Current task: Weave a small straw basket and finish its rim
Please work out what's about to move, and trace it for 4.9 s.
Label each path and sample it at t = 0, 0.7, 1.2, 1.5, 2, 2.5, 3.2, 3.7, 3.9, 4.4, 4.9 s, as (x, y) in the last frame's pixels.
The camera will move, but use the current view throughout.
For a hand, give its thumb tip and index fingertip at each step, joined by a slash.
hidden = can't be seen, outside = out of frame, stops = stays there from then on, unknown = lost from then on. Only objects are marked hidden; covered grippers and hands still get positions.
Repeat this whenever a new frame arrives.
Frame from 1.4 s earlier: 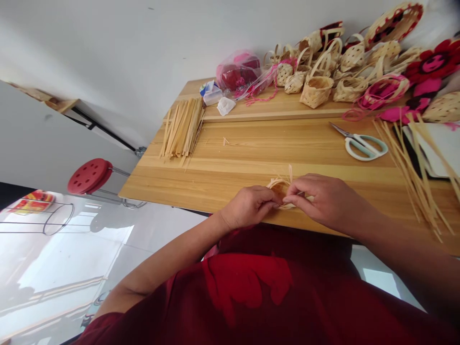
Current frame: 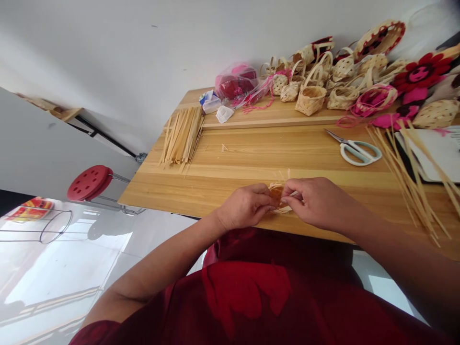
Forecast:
left hand: (274, 206)/(279, 209) (277, 201)/(274, 202) (275, 203)/(276, 205) (275, 200)/(274, 204) (275, 200)/(274, 201) (277, 200)/(271, 203) (275, 202)/(270, 204) (268, 202)/(270, 207) (272, 206)/(269, 206) (266, 202)/(271, 208) (272, 209)/(273, 209)

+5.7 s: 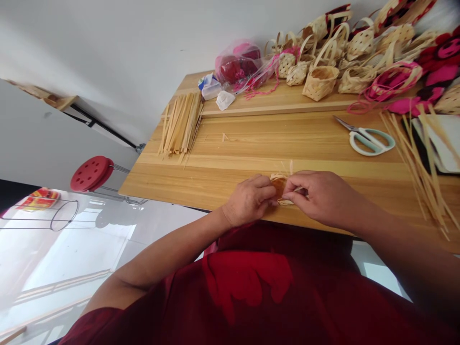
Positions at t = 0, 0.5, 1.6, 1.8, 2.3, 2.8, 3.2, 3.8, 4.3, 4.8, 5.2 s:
small unfinished straw basket: (280, 189) (277, 189) (278, 190) (279, 190) (281, 190) (280, 187) (275, 183) (275, 185) (273, 187) (268, 186) (268, 187)
left hand: (277, 199)/(272, 203) (278, 204)/(273, 201) (277, 198)/(278, 204) (275, 198)/(277, 204) (277, 199)/(278, 204) (273, 201)/(279, 202) (273, 191)/(278, 195) (272, 197)/(272, 201) (271, 200)/(269, 207) (274, 199)/(276, 197) (275, 200)/(271, 204)
right hand: (290, 193)/(292, 200) (285, 196)/(287, 204) (289, 197)/(286, 197) (291, 200)/(292, 203) (291, 196)/(293, 194) (298, 197)/(295, 202) (292, 213)/(288, 216) (283, 212)/(278, 209) (278, 204)/(277, 209) (286, 205)/(284, 208) (290, 204)/(279, 206)

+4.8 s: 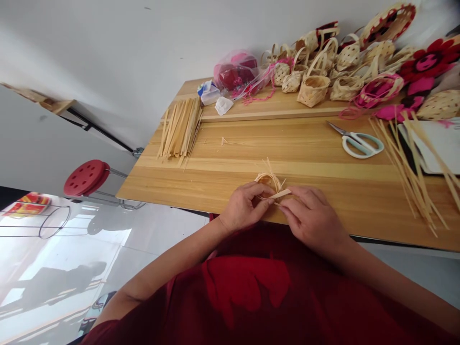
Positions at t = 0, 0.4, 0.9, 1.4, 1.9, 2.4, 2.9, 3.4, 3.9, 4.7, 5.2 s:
left hand: (274, 200)/(275, 198) (275, 200)/(270, 205) (272, 199)/(267, 205) (271, 197)/(268, 202) (273, 198)/(269, 203) (274, 196)/(271, 200) (276, 197)/(272, 202) (276, 200)/(273, 203) (274, 200)/(277, 200) (269, 192)/(267, 196) (273, 193)/(269, 198)
right hand: (285, 206)/(283, 208) (289, 205)/(278, 206) (280, 205)/(275, 207) (279, 204)/(273, 204) (281, 210)/(280, 211) (283, 196)/(280, 202) (283, 187)/(280, 183) (289, 184)/(278, 185) (285, 186)/(273, 184) (279, 184)/(271, 187) (278, 191)/(271, 193)

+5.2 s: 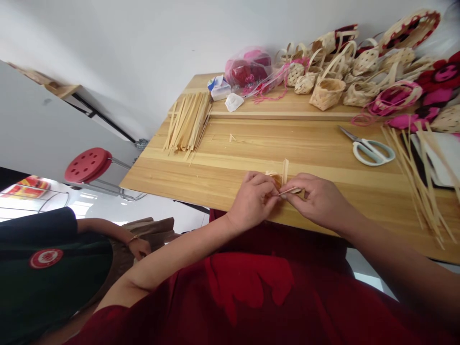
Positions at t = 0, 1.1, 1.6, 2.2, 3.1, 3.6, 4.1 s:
left hand: (281, 194)/(277, 199) (273, 193)/(276, 195) (263, 199)/(277, 196) (268, 193)/(275, 188) (271, 202)/(280, 203) unknown
right hand: (286, 192)/(279, 194) (282, 193)/(278, 196) (281, 191)/(279, 197) (282, 189)/(286, 196) (286, 198)/(288, 206) (284, 199)/(281, 204) (289, 194)/(286, 200)

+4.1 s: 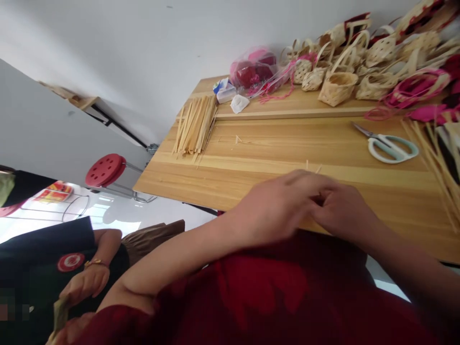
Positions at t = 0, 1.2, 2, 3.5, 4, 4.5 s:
left hand: (299, 203)/(314, 189) (287, 193)/(288, 193) (287, 193)/(284, 194) (282, 195)/(290, 199) (285, 193)/(285, 197) (293, 194)/(290, 197)
right hand: (299, 195)/(296, 201) (297, 193)/(298, 195) (303, 188)/(299, 190) (299, 210)/(289, 208) (303, 208)/(297, 204) (299, 204)/(296, 208)

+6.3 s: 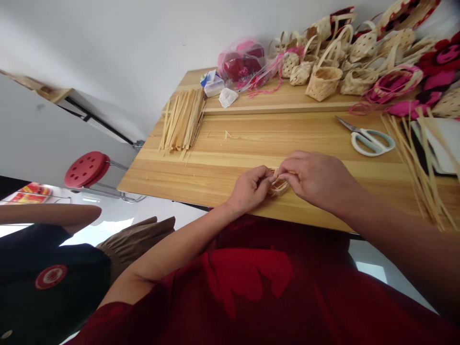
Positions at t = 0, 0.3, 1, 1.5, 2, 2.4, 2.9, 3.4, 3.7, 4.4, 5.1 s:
small unfinished straw basket: (278, 183) (277, 183) (273, 180) (276, 177) (279, 172) (276, 173) (275, 177) (275, 176) (275, 177) (277, 177) (277, 187)
left hand: (272, 179)/(271, 183) (272, 178)/(269, 183) (275, 183)/(267, 186) (267, 182)/(277, 184) (266, 179)/(272, 181) (271, 183)/(277, 179) (276, 188)/(277, 181) (279, 187)/(273, 187) (274, 186)/(273, 186) (279, 189)/(275, 185) (277, 203)/(277, 202)
right hand: (286, 173)/(284, 179) (285, 174)/(281, 178) (281, 179)/(279, 182) (280, 190)/(278, 187) (284, 187)/(280, 190) (287, 180)/(284, 183) (285, 185)/(283, 192) (284, 186)/(282, 191) (283, 187)/(280, 188) (288, 185)/(287, 187) (295, 191)/(292, 193)

